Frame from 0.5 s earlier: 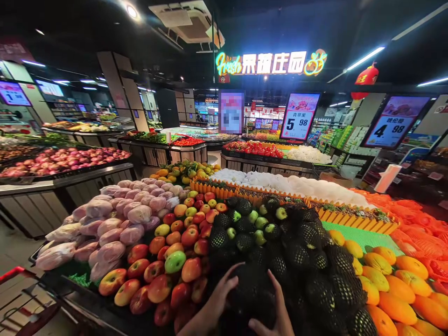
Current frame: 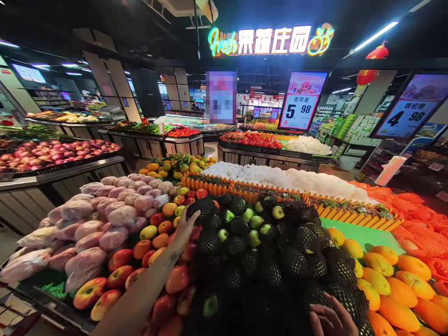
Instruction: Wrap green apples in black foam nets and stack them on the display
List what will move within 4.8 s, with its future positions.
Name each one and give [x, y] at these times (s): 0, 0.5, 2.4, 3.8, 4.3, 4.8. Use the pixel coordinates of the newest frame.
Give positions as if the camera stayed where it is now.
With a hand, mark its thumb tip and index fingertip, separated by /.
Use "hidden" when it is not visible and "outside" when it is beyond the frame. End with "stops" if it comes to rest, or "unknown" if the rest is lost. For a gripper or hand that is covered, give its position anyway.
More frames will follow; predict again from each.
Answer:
green apple in black foam net: [279, 307] [317, 303] [296, 242] [292, 209] hidden hidden
green apple: [257, 222] [257, 222] hidden hidden hidden outside
left hand: [199, 211]/[196, 204] [227, 208]/[227, 197] unknown

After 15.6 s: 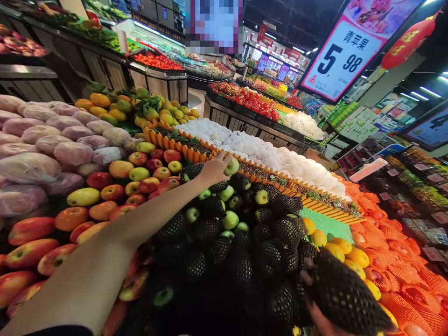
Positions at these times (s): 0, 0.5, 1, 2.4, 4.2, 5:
green apple: [231, 166] [131, 233] [104, 281] outside outside outside
left hand: [230, 176]/[232, 159] [120, 249]/[126, 242] [87, 310]/[63, 314] outside outside outside

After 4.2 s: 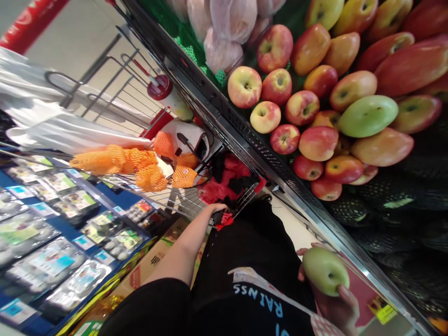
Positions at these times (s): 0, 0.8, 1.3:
green apple: [326, 271] [352, 296] [361, 304]
left hand: [229, 206]/[227, 206] [214, 192]/[211, 192] [207, 192]/[200, 193]
right hand: [338, 281]/[316, 246] [369, 315]/[339, 266] [379, 326]/[347, 272]

